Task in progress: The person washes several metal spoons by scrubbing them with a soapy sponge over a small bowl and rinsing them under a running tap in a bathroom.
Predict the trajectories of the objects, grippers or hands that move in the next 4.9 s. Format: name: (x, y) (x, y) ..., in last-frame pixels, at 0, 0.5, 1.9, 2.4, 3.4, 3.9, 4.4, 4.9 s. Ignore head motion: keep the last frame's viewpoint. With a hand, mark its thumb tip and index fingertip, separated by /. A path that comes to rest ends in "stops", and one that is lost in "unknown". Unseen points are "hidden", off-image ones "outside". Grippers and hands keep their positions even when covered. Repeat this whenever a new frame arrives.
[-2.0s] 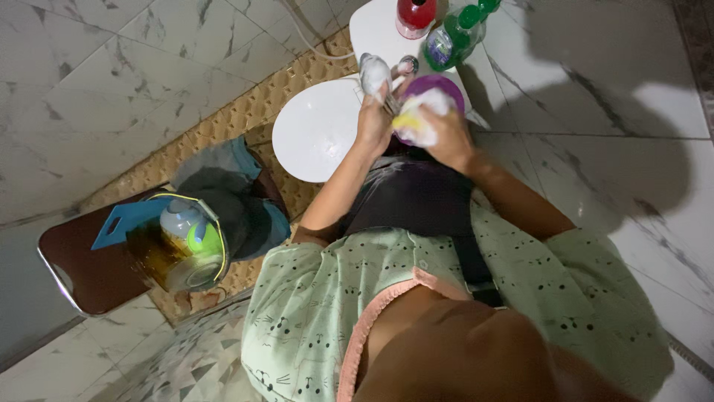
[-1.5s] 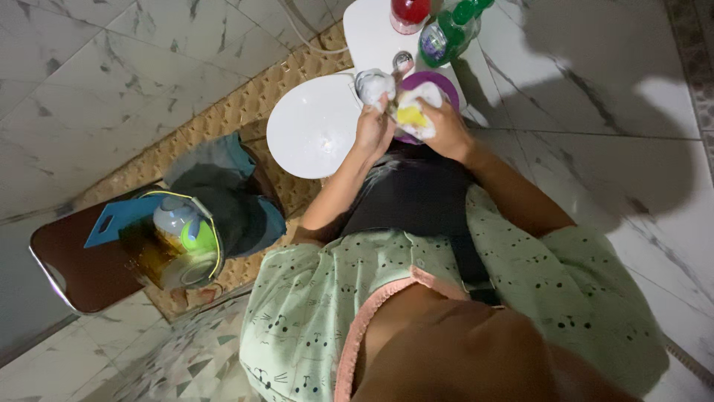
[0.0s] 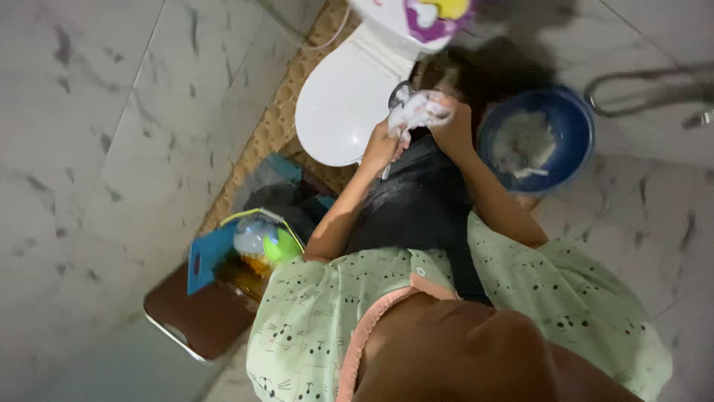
bunch of metal spoons: (404, 116) (479, 145) (575, 138) (582, 140) (601, 141) (595, 139) (598, 131) (596, 133)
left hand: (401, 126)/(408, 129) (472, 158)/(481, 141) (584, 154)/(589, 152) (584, 157)/(593, 157) (619, 136)/(618, 143) (600, 141)/(598, 151) (591, 129)/(589, 142) (588, 137)/(585, 144)
right hand: (423, 114)/(425, 99) (511, 156)/(519, 142) (592, 135)/(592, 120) (603, 119)/(602, 127) (611, 129)/(614, 124) (619, 126)/(619, 125) (626, 131)/(627, 121) (629, 126)/(624, 120)

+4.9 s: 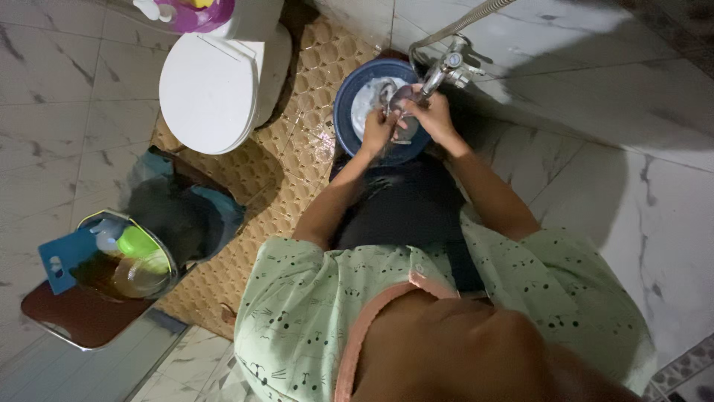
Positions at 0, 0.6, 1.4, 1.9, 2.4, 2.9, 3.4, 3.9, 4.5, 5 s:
bunch of metal spoons: (394, 107) (413, 116) (400, 114) (392, 113) (411, 114) (412, 116) (403, 111) (396, 112) stops
left hand: (397, 110)/(400, 117) (422, 107)/(420, 124) (408, 124)/(411, 120) (393, 115)/(397, 116) (410, 110)/(414, 120) (421, 101)/(424, 113) (413, 109)/(420, 115) (400, 101)/(413, 119) stops
right hand: (406, 101)/(405, 94) (427, 92)/(420, 83) (415, 89)/(408, 86) (402, 94)/(403, 92) (427, 93)/(428, 89) (427, 101)/(428, 94) (422, 95)/(417, 84) (408, 99)/(408, 90) (414, 98)/(414, 93) (414, 102)/(413, 91)

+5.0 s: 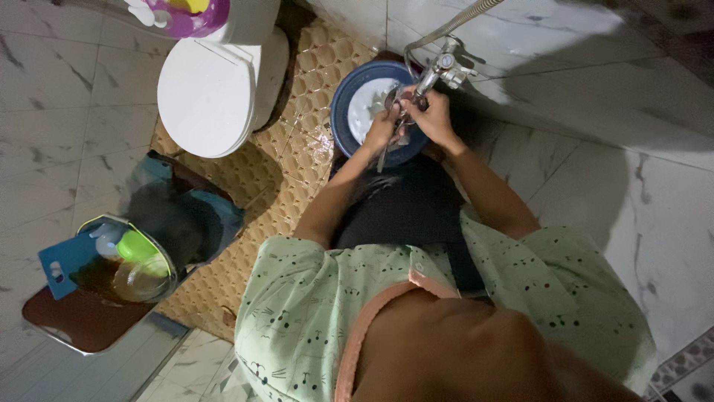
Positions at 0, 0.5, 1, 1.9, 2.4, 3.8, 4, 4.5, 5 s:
bunch of metal spoons: (393, 114) (402, 113) (388, 109) (405, 117) (414, 105) (400, 116) (401, 115) (409, 109) (398, 116)
left hand: (397, 104)/(404, 123) (406, 101)/(410, 121) (390, 105)/(397, 121) (426, 116)/(421, 119) (418, 108)/(417, 101) (398, 107)/(410, 123) (404, 110)/(414, 119) (411, 108)/(404, 85) (400, 122)/(406, 113)
right hand: (409, 103)/(408, 92) (420, 106)/(422, 97) (402, 103)/(405, 91) (424, 95)/(410, 93) (428, 96)/(421, 87) (413, 97)/(409, 93) (416, 90)/(410, 90) (421, 95)/(425, 86) (415, 98)/(418, 77)

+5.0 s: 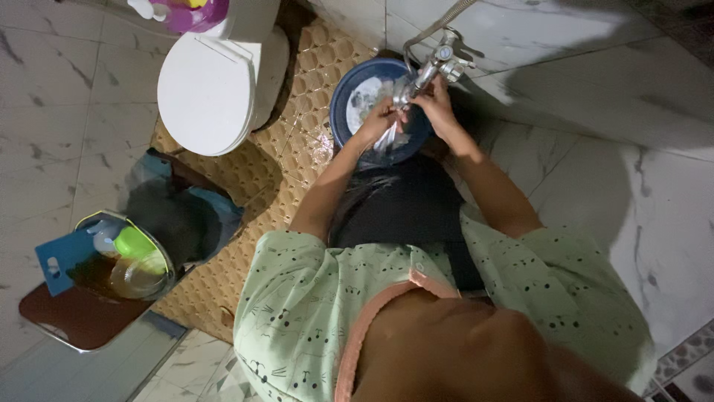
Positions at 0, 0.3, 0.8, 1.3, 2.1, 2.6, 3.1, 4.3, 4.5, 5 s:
bunch of metal spoons: (397, 111) (398, 112) (406, 101) (397, 110) (249, 168) (170, 223) (135, 219) hidden hidden hidden
left hand: (399, 117)/(405, 108) (409, 122)/(413, 121) (428, 87)/(427, 98) (407, 97)/(414, 102) (254, 160)/(263, 155) (179, 245)/(176, 242) (131, 262)/(118, 273) (93, 255)/(82, 266) (98, 254)/(82, 261) (162, 218)/(134, 206)
right hand: (414, 93)/(417, 72) (399, 83)/(392, 91) (454, 94)/(468, 74) (426, 114)/(434, 84) (272, 178)/(265, 168) (193, 224)/(190, 222) (143, 226)/(134, 220) (116, 228)/(102, 227) (105, 238)/(84, 237) (175, 211)/(156, 196)

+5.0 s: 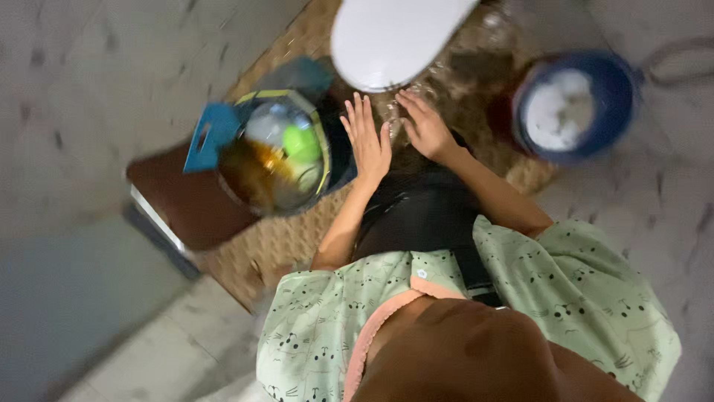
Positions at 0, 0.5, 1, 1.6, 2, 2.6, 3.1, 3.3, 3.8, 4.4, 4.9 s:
bunch of metal spoons: hidden hidden hidden hidden hidden (572, 113) (661, 101) (671, 107) (702, 103) (703, 96) (676, 88)
left hand: (385, 122)/(364, 97) (535, 124)/(536, 89) (548, 118)/(558, 90) (542, 108)/(557, 80) (532, 107)/(541, 80) (567, 105)/(573, 80) (581, 106)/(592, 82) (602, 121)/(616, 105) (634, 101)/(636, 98) (624, 77)/(623, 79) (684, 43)/(667, 62)
right hand: (404, 120)/(398, 95) (553, 127)/(567, 114) (570, 117)/(590, 114) (520, 107)/(543, 109) (517, 113)/(528, 108) (563, 117)/(555, 119) (650, 100)/(628, 116) (691, 100)/(677, 111) outside outside (683, 105)/(667, 116)

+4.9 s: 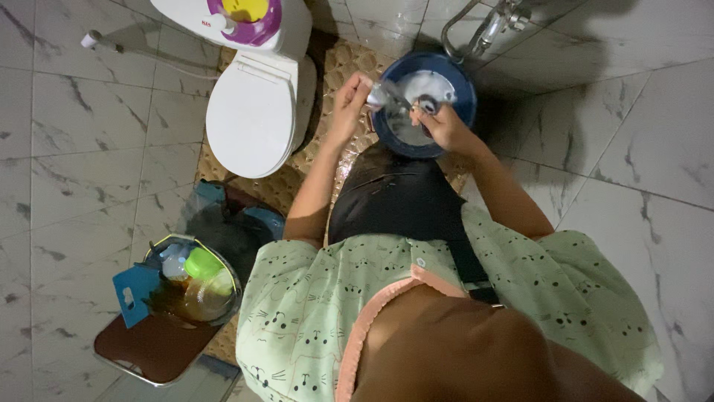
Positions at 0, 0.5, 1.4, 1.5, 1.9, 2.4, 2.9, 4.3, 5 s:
yellow soapy sponge: (244, 8) (244, 8) (244, 8) (244, 8) (244, 8) (244, 8) (244, 8) (267, 8) outside
bunch of metal spoons: (399, 103) (381, 95) (385, 116) (385, 106) (384, 99) (309, 63) (243, 25) (230, 28) (231, 21)
left hand: (370, 79)/(377, 91) (369, 80)/(394, 88) (392, 107)/(398, 116) (389, 108)/(399, 112) (379, 105)/(383, 114) (310, 73)/(317, 85) (256, 42)/(242, 39) (226, 34)/(241, 43) (233, 33)/(240, 35)
right hand: (417, 109)/(416, 120) (418, 113)/(417, 118) (411, 120)/(406, 115) (421, 105)/(415, 99) (387, 101)/(388, 69) (321, 45)/(324, 38) (239, 2)/outside outside outside

